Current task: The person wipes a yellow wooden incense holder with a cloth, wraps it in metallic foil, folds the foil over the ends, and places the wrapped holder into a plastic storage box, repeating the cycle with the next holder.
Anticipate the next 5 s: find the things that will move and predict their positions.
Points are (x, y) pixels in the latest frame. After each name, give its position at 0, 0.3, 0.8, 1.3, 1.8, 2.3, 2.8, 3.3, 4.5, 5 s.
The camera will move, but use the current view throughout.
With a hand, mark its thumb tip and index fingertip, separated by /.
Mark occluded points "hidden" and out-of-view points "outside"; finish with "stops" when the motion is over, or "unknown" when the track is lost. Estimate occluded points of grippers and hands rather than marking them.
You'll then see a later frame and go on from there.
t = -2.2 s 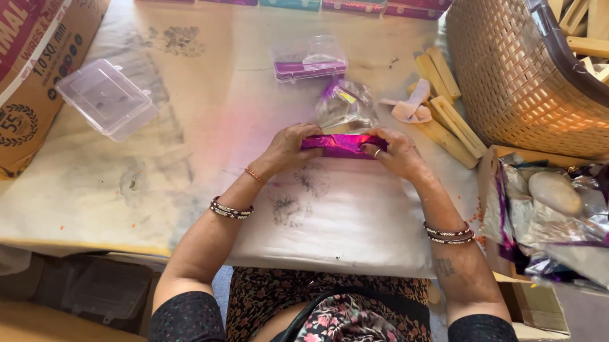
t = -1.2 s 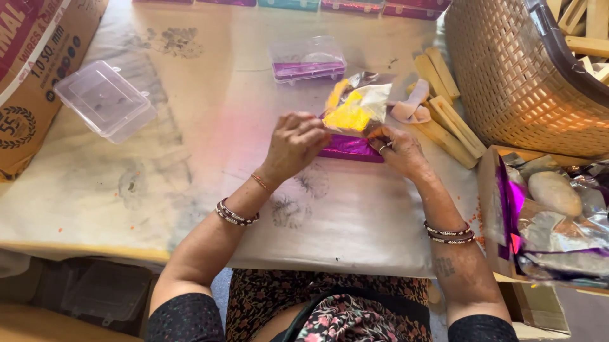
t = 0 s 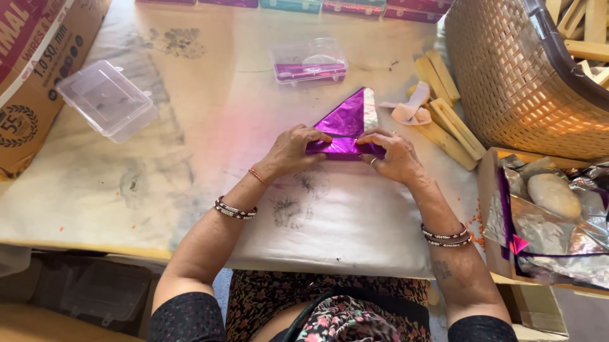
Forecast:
left hand: (323, 154)/(330, 138) (332, 150)/(329, 130) (345, 163)/(344, 146) (326, 136)/(322, 122) (320, 160)/(329, 139) (320, 154)/(325, 133) (325, 135)/(323, 121) (333, 138)/(335, 127) (313, 151)/(324, 134) (311, 149)/(325, 129)
right hand: (363, 158)/(359, 141) (364, 158)/(357, 143) (364, 157)/(358, 139) (363, 158)/(359, 141) (365, 150)/(361, 137) (366, 141)/(363, 133) (360, 155)/(359, 136) (362, 155)/(359, 135) (371, 155)/(359, 136) (381, 156)/(366, 134)

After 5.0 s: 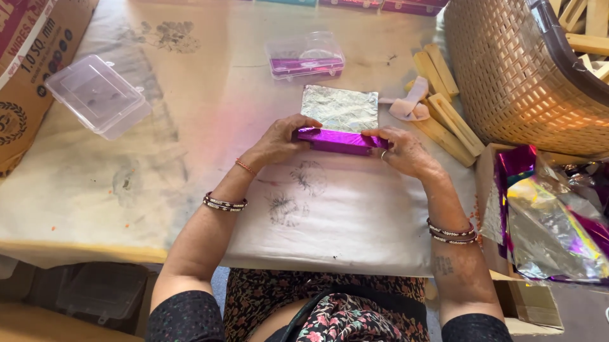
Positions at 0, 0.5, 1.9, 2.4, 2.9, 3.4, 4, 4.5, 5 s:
left hand: (307, 147)/(320, 127) (312, 134)/(316, 124) (312, 136)/(313, 129) (312, 132)/(313, 124) (314, 140)/(315, 129) (311, 133)/(311, 129) (311, 147)/(313, 129) (311, 140)/(313, 131) (312, 138)/(313, 130)
right hand: (378, 154)/(362, 132) (375, 146)/(364, 132) (369, 146)/(364, 137) (371, 142)/(370, 131) (368, 152)/(365, 135) (369, 144)/(367, 137) (365, 157)/(364, 135) (369, 148)/(364, 139) (368, 145)/(364, 137)

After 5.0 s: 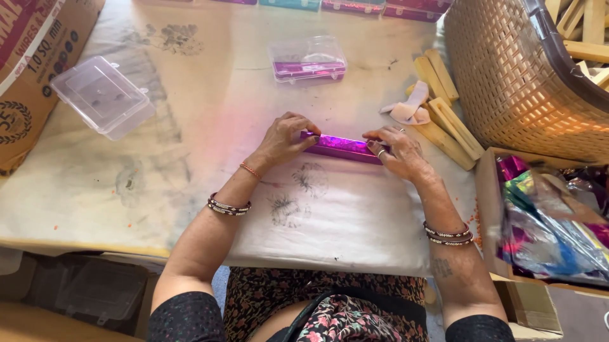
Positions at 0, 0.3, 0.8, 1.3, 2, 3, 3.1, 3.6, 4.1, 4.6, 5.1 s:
holder wrapped in magenta foil: (343, 147) (343, 147) (342, 149) (342, 148) (341, 142) (341, 138) (341, 139) (347, 103) (372, 93) (384, 86) (383, 87)
left hand: (315, 140)/(315, 131) (312, 148)/(316, 132) (313, 138)/(312, 131) (313, 154)/(316, 136) (316, 138)/(319, 125) (312, 133)/(315, 125) (312, 132)/(315, 124) (355, 164)/(363, 135) (442, 178)/(421, 173) (445, 180)/(452, 160) (438, 198)/(450, 169)
right hand: (370, 147)/(366, 139) (372, 158)/(368, 140) (369, 148)/(367, 144) (367, 157)/(369, 138) (368, 143)/(365, 136) (370, 149)/(363, 131) (364, 154)/(362, 130) (363, 133)/(363, 121) (444, 170)/(433, 174) (454, 172)/(454, 163) (447, 174)/(445, 164)

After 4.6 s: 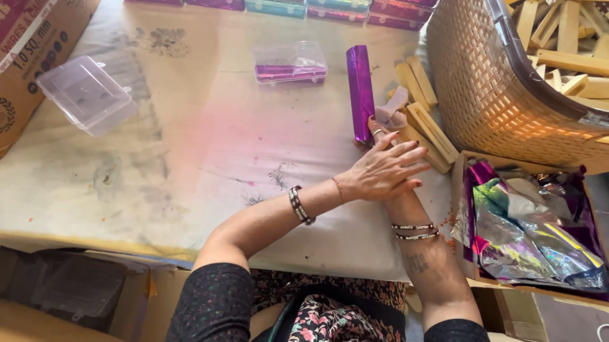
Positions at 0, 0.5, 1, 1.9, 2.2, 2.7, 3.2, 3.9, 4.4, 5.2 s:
holder wrapped in magenta foil: (362, 94) (361, 95) (363, 98) (366, 96) (378, 91) (385, 87) (336, 134) (321, 147) (316, 153) (308, 151)
clear plastic storage box: (290, 64) (290, 64) (290, 64) (299, 85) (309, 123) (309, 126) (318, 143) stops
left hand: (418, 187)/(426, 168) (410, 204)/(422, 176) (403, 162)/(401, 137) (282, 111)/(279, 87) (291, 152)/(284, 130) (271, 89)/(277, 95) (287, 99)/(299, 101) stops
right hand: (427, 179)/(427, 170) (422, 181)/(420, 172) (422, 136)/(409, 121) (379, 120)/(374, 121) (387, 117)/(381, 119) (397, 116)/(392, 112) (364, 140)/(361, 130) (347, 150)/(345, 142) (347, 157)/(344, 149) (314, 164)/(315, 138)

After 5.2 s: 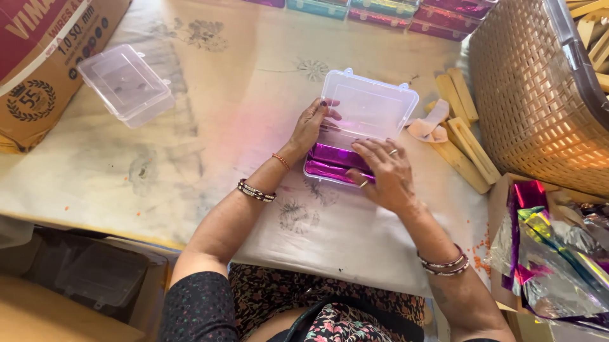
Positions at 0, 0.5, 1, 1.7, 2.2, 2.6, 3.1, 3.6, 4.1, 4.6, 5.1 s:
holder wrapped in magenta foil: (348, 160) (348, 161) (350, 161) (307, 107) (310, 101) (318, 96) (295, 86) stops
clear plastic storage box: (354, 150) (354, 147) (356, 145) (301, 100) (307, 103) (305, 99) (289, 86) stops
pale pink cloth: (429, 124) (429, 124) (429, 124) (429, 124) (429, 124) (429, 124) (388, 128) (372, 145) (380, 144) (375, 146) (435, 138)
yellow wooden incense holder: (475, 150) (475, 150) (475, 150) (466, 135) (466, 137) (465, 137) (403, 126) (373, 127) stops
yellow wooden incense holder: (459, 162) (459, 162) (459, 162) (459, 162) (459, 162) (459, 162) (428, 159) (410, 164) (416, 167) stops
yellow wooden incense holder: hidden hidden hidden hidden hidden hidden hidden (459, 143) (482, 146) stops
left hand: (324, 104)/(337, 104) (325, 103)/(337, 106) (325, 102)/(336, 104) (255, 78)/(257, 70) (286, 92)/(288, 94) (325, 134)/(316, 99) (293, 112)/(304, 84) (353, 164)/(358, 153) (352, 157)/(366, 131) (354, 156)/(357, 146) (364, 162)/(373, 131)
right hand: (350, 173)/(355, 146) (329, 195)/(341, 147) (328, 195)/(342, 143) (468, 141)/(476, 128) (460, 146)/(475, 130) (456, 144)/(474, 130) (414, 145)/(420, 126) (436, 142)/(448, 121) (389, 170)/(397, 136) (378, 170)/(385, 135) (453, 142)/(463, 111)

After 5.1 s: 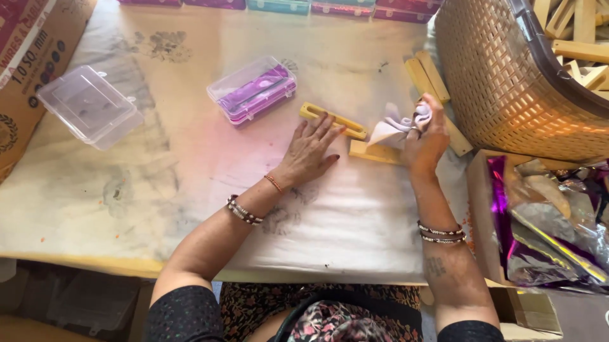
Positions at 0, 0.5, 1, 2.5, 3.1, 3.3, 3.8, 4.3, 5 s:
pale pink cloth: (402, 123) (390, 131) (392, 127) (400, 120) (405, 113) (369, 115) (405, 105) (398, 119) (408, 113)
yellow wooden incense holder: (333, 121) (330, 120) (313, 137) (312, 136) stops
yellow wooden incense holder: (383, 153) (380, 152) (371, 146) (365, 144) (369, 142) (361, 139) (364, 132) stops
left hand: (337, 155)/(342, 124) (360, 156)/(363, 128) (344, 148)/(352, 125) (349, 144)/(344, 136) (353, 151)/(343, 139) (348, 140)/(342, 136) (345, 136)/(341, 126) (350, 152)/(342, 134) (345, 138)/(340, 131)
right hand: (420, 125)/(425, 95) (398, 121)/(401, 115) (394, 132)/(395, 124) (404, 127)/(405, 123) (405, 123)/(406, 125) (373, 128)/(372, 124) (402, 119)/(408, 110) (396, 125)/(400, 115) (406, 120)/(411, 108)

